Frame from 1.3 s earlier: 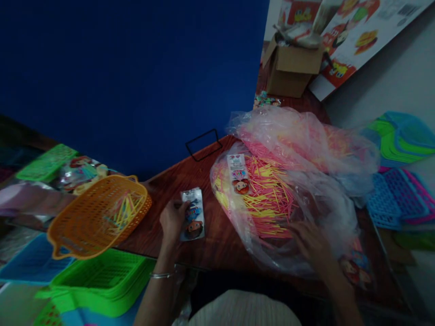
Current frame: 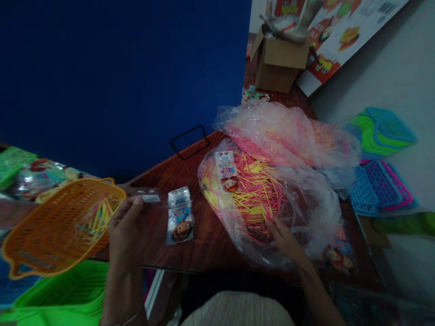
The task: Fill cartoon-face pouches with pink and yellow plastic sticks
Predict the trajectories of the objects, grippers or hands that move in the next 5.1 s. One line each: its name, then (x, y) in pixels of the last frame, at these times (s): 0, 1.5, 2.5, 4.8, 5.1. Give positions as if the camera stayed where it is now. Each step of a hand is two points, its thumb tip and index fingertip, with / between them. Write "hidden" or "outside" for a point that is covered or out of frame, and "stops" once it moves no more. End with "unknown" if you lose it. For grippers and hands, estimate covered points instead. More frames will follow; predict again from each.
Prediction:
cartoon-face pouch: (147, 212) (283, 246) (254, 223) (228, 226) (70, 245)
bunch of mostly pink sticks: hidden (278, 227) (295, 203) hidden hidden
left hand: (146, 201)/(145, 202) (277, 239)/(283, 242) (249, 201)/(249, 204) (224, 198)/(228, 205) (39, 234)/(38, 235)
right hand: (268, 221)/(261, 220) (261, 245)/(252, 241) (292, 202)/(288, 200) (269, 211)/(265, 205) (276, 209)/(274, 206)

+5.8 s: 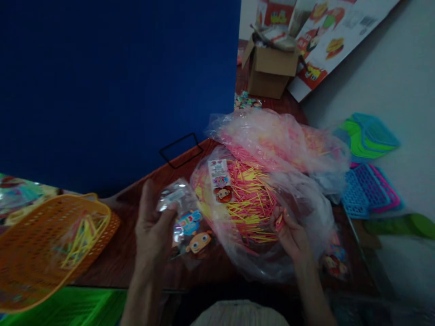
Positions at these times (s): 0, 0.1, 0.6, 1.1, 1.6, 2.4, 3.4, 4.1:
cartoon-face pouch: (188, 224) (220, 227) (250, 232) (251, 232) (255, 233) (251, 238) (255, 240) (253, 237)
bunch of mostly pink sticks: (279, 221) (281, 220) (287, 218) (286, 217) (286, 217) (295, 211) (275, 202) (268, 208)
left hand: (179, 203)/(149, 183) (217, 206)/(190, 184) (253, 213)/(250, 218) (252, 212)/(251, 213) (255, 210)/(254, 216) (263, 219)/(259, 223) (265, 224)/(262, 219) (263, 217)/(269, 219)
right hand: (284, 213)/(279, 211) (286, 214)/(281, 207) (288, 213)/(287, 201) (286, 212)/(287, 198) (286, 212)/(291, 202) (293, 205)/(293, 203) (272, 196)/(268, 196) (265, 207)/(258, 202)

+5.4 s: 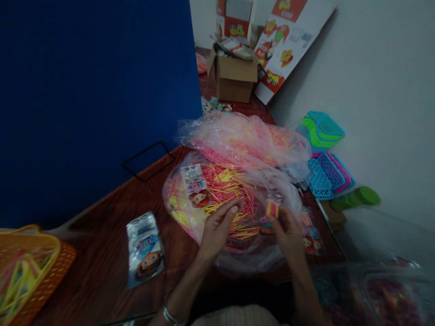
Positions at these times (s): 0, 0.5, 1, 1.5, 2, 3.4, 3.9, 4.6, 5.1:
cartoon-face pouch: (270, 220) (290, 228) (310, 236) stops
cartoon-face pouch: (145, 249) (145, 249) (145, 249) (142, 251) hidden (225, 221) (228, 224) (230, 213) (228, 212)
bunch of mostly pink sticks: (272, 213) (291, 220) (310, 227) stops
left hand: (234, 209)/(237, 201) (112, 250)/(101, 249) (141, 233)/(129, 242) (119, 240)/(124, 242) unknown

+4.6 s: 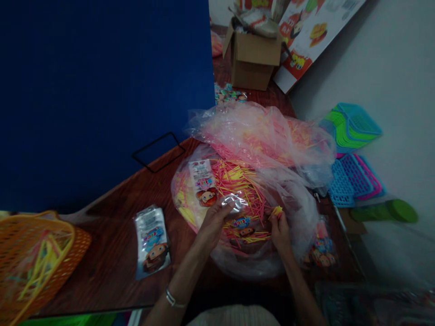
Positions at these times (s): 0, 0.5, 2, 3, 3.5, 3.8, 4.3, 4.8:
cartoon-face pouch: (240, 219) (238, 217) (239, 223) (242, 227) (250, 223) (257, 229) (253, 228) (248, 235)
bunch of mostly yellow sticks: (277, 213) (272, 212) (269, 211) (269, 212) (280, 200) (268, 201) (264, 210) (252, 225)
left hand: (237, 203)/(238, 201) (233, 202)/(233, 201) (233, 206)/(235, 206) (243, 212)/(241, 216) (256, 223)/(255, 218) (266, 229)/(264, 222) (254, 216)/(262, 214) (250, 214)/(258, 213)
right hand: (273, 215)/(271, 214) (271, 211)/(271, 205) (268, 210)/(266, 195) (269, 211)/(267, 196) (277, 199)/(272, 195) (265, 199)/(256, 195) (261, 214)/(253, 205) (266, 212)/(261, 201)

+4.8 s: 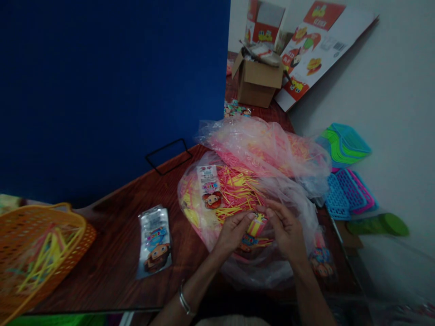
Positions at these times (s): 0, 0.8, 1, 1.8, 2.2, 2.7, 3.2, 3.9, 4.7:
cartoon-face pouch: (251, 236) (230, 215) (236, 216) (253, 220) (257, 221) (261, 211) (258, 213) stops
bunch of mostly yellow sticks: (256, 225) (228, 206) (237, 209) (255, 212) (259, 212) (262, 204) (259, 202) (258, 204) (259, 207)
left hand: (254, 215)/(261, 215) (221, 197)/(229, 199) (230, 199)/(240, 201) (253, 206)/(254, 205) (255, 200)/(255, 202) (257, 198)/(257, 196) (264, 205)/(262, 199) (262, 209)/(259, 206) (258, 212)/(260, 210)
right hand: (270, 213)/(265, 203) (280, 215)/(277, 209) (266, 222)/(264, 214) (267, 213)/(261, 210) (269, 211)/(262, 209) (273, 202)/(267, 203) (270, 200)/(265, 199) (272, 196)/(266, 197) (266, 203)/(263, 205)

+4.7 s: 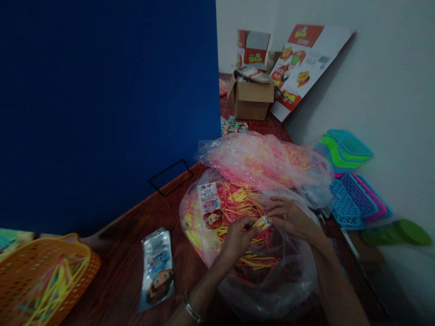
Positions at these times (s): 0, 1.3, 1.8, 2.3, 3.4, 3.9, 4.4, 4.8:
cartoon-face pouch: (257, 230) (254, 241) (228, 272) (224, 269) (270, 245) (241, 229) (248, 234) (238, 231)
bunch of mostly yellow sticks: (261, 224) (256, 230) hidden hidden (270, 234) (237, 217) (244, 223) (233, 219)
single yellow stick: hidden (287, 195) (89, 254) hidden hidden hidden hidden hidden
left hand: (260, 230)/(262, 227) (256, 232)/(260, 229) (222, 235)/(227, 227) (216, 232)/(223, 226) (269, 235)/(269, 221) (239, 221)/(238, 222) (244, 226)/(246, 225) (232, 222)/(232, 220)
right hand: (267, 220)/(264, 221) (304, 185)/(301, 186) (97, 217)/(98, 216) (150, 236)/(142, 225) (278, 234)/(272, 233) (272, 265)/(263, 267) (277, 277)/(270, 275) (277, 260)/(273, 257)

